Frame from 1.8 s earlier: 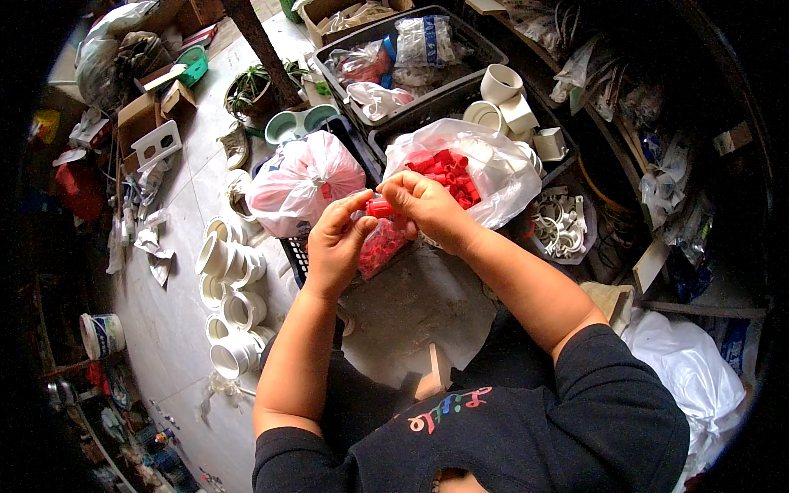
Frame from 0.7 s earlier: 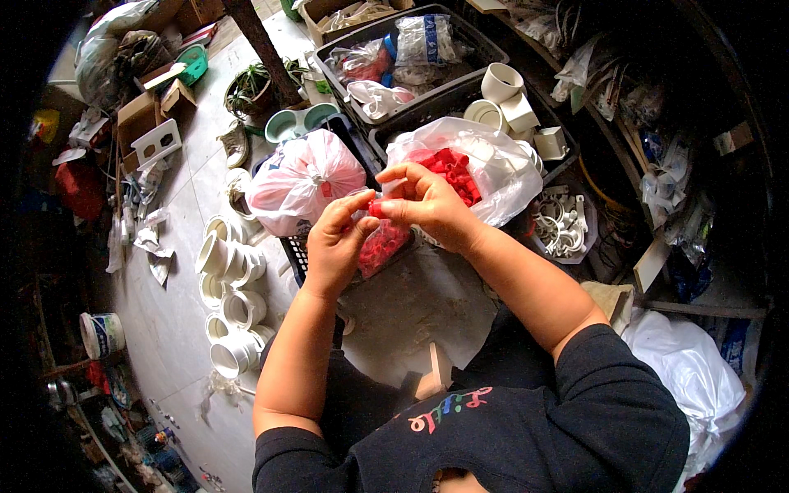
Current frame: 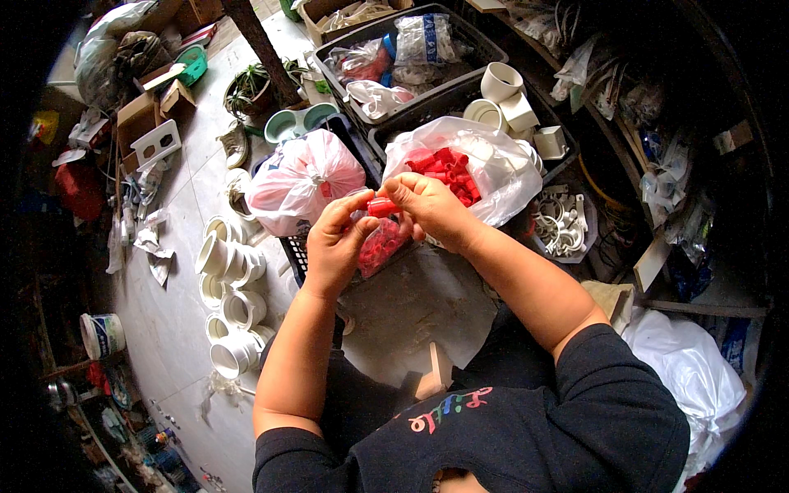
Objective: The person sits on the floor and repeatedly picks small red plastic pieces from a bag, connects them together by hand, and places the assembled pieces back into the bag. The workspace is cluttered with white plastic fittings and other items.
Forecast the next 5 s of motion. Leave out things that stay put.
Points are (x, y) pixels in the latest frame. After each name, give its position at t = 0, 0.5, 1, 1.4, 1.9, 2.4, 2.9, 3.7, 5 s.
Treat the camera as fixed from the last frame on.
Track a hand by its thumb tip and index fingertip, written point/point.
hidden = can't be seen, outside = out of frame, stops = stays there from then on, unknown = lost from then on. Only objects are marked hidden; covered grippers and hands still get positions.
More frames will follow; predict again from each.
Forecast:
red plastic pipe connector: (382, 207) (384, 205) (377, 205) (381, 206) (457, 153) hidden hidden hidden hidden
large white bag of red connectors: (464, 169) (464, 169) (464, 169) (464, 169) (464, 169) (457, 179) (457, 182) (458, 201) (459, 186)
left hand: (375, 222)/(369, 197) (375, 222)/(369, 197) (373, 220)/(367, 197) (377, 222)/(370, 201) (338, 195)/(351, 207) (372, 196)/(368, 185) (351, 150)/(360, 152) (338, 153)/(347, 155) (350, 199)/(360, 185)
right hand: (383, 203)/(381, 198) (386, 186)/(377, 184) (382, 205)/(379, 194) (381, 206)/(386, 209) (442, 165)/(445, 156) (468, 212)/(455, 212) (474, 223)/(480, 216) (463, 238)/(463, 228) (369, 191)/(364, 184)

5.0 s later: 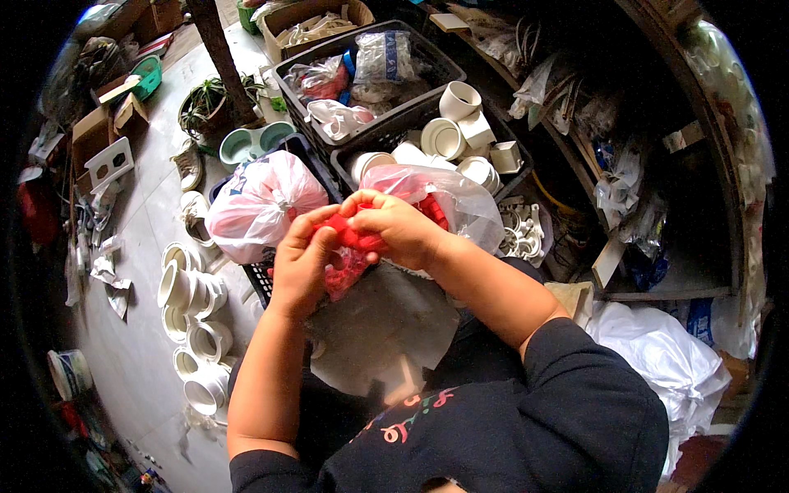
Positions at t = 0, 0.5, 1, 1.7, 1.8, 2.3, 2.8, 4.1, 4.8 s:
red plastic pipe connector: (349, 230) (340, 215) (359, 226) (354, 241) (353, 243) (355, 230) stops
red plastic pipe connector: hidden (368, 248) (386, 248) (382, 254) (381, 256) (381, 240) (381, 224) (386, 221) (384, 228)
left hand: (331, 229)/(339, 214) (289, 223)/(320, 215) (316, 234)/(319, 220) (327, 234)/(328, 221) stops
right hand: (351, 220)/(344, 213) (351, 217)/(347, 213) (373, 215)/(362, 214) (363, 229)/(357, 227) (362, 233)/(355, 231) (366, 228)/(361, 222) (361, 236)/(357, 216) (354, 231)/(359, 215) (354, 246)/(361, 222)

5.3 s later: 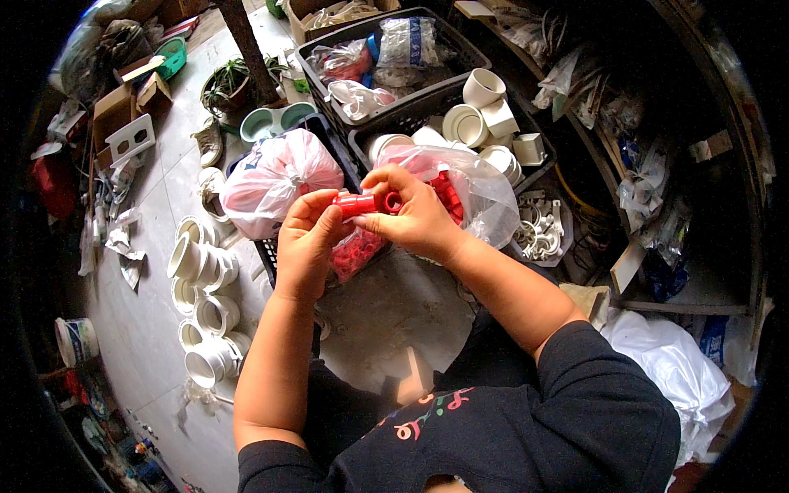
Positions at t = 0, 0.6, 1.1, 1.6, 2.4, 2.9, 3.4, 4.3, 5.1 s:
red plastic pipe connector: (357, 205) (357, 204) (356, 203) (358, 205) (354, 206) (358, 205) (362, 210) (371, 298) (378, 302)
red plastic pipe connector: (391, 202) (389, 204) (393, 199) (392, 211) (390, 230) (387, 216) (390, 214) hidden hidden
right hand: (361, 205)/(370, 202) (355, 218)/(366, 201) (360, 211)/(369, 202) (358, 225)/(368, 199) (361, 209)/(369, 208) (357, 226)/(368, 197) (361, 221)/(372, 205) (381, 294)/(375, 292) (387, 297)/(377, 294)

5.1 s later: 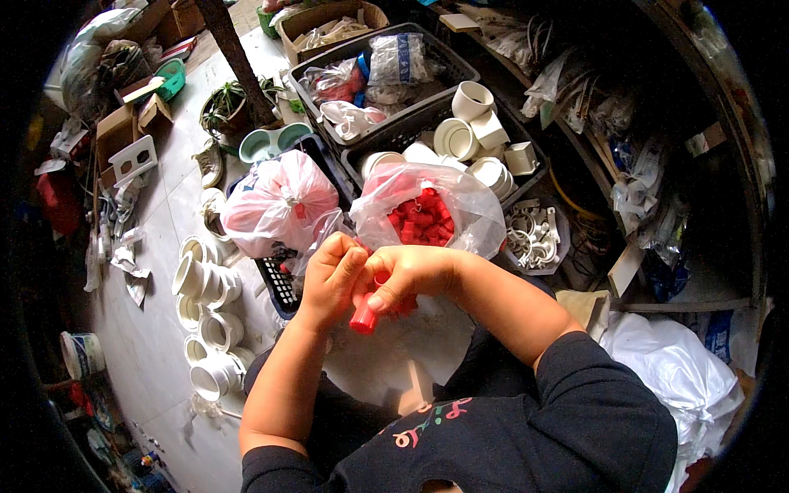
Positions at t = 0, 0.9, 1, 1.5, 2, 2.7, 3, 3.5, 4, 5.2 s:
red plastic pipe connector: (365, 316) (451, 135) (447, 128) (441, 172) hidden hidden hidden hidden hidden hidden
red plastic pipe connector: hidden hidden hidden hidden (446, 188) (435, 195) (431, 199) (423, 204) (406, 220) (343, 210)
large white bag of red connectors: (427, 212) (421, 205) (422, 202) (426, 199) (438, 188) stops
small clear bag of red nuts: (320, 246) (344, 258) (343, 258) (343, 262) (350, 261) (351, 259) (348, 259) (347, 259) (342, 258) (338, 260)
left hand: (357, 251)/(360, 260) (287, 230)/(293, 239) (308, 240)/(311, 243) (319, 240)/(325, 233) (350, 252)/(351, 253) (348, 249)/(346, 251) (341, 251)/(339, 249) (327, 245)/(324, 242) (307, 229)/(307, 230) (281, 224)/(298, 221)
right hand: (372, 310)/(365, 308) (444, 136)/(455, 130) (440, 132)/(450, 123) (436, 180)/(442, 167) (428, 151)/(428, 156) (415, 160)/(409, 162) (412, 165)/(408, 169) (403, 172)/(400, 174) (377, 198)/(387, 202) (348, 215)/(337, 204)

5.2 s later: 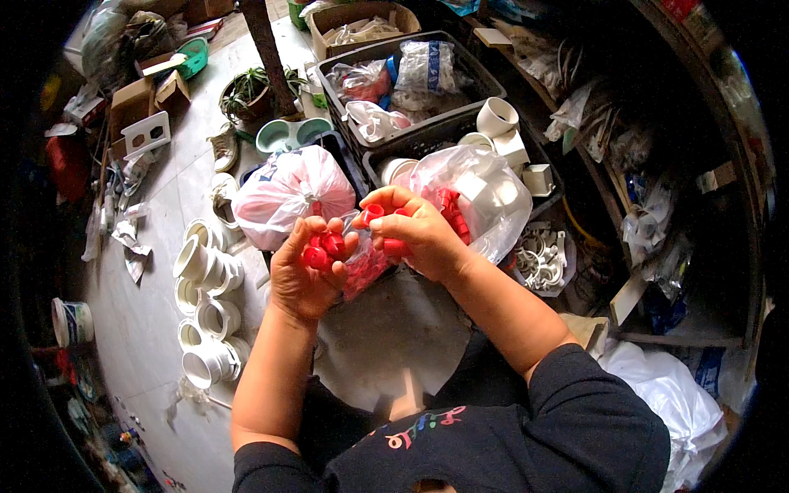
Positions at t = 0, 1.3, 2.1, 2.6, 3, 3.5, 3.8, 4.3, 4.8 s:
red plastic pipe connector: (371, 216) (374, 211) (353, 224) (357, 223) (358, 228) (357, 221) (357, 221) (357, 220) (358, 226)
handful of red plastic nuts: (322, 250) (322, 229) (322, 240) stops
left hand: (304, 222)/(322, 221) (341, 229)/(335, 208) (353, 242)/(345, 216) (348, 235)/(349, 218) (353, 243)/(349, 217) (346, 236)/(342, 211) (346, 235)/(343, 212) (348, 236)/(343, 212) (352, 240)/(345, 212)
right hand: (376, 221)/(365, 208) (374, 216)/(358, 197) (366, 220)/(365, 219) (369, 230)/(366, 214) (369, 216)/(364, 224) (369, 221)/(362, 212) (365, 231)/(366, 215) (367, 224)/(362, 209) (371, 209)/(371, 239)

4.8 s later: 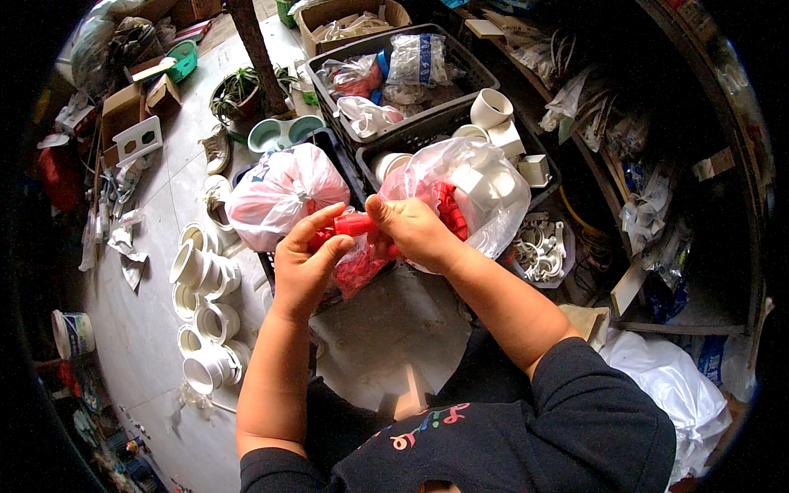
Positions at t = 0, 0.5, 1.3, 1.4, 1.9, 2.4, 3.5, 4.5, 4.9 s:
right hand: (366, 206)/(368, 237) (359, 223)/(358, 210) (356, 229)/(360, 212) (360, 229)/(359, 211) (358, 226)/(363, 184) (358, 241)/(355, 215) (357, 232)/(358, 221) (356, 239)/(368, 219) (356, 239)/(368, 217)

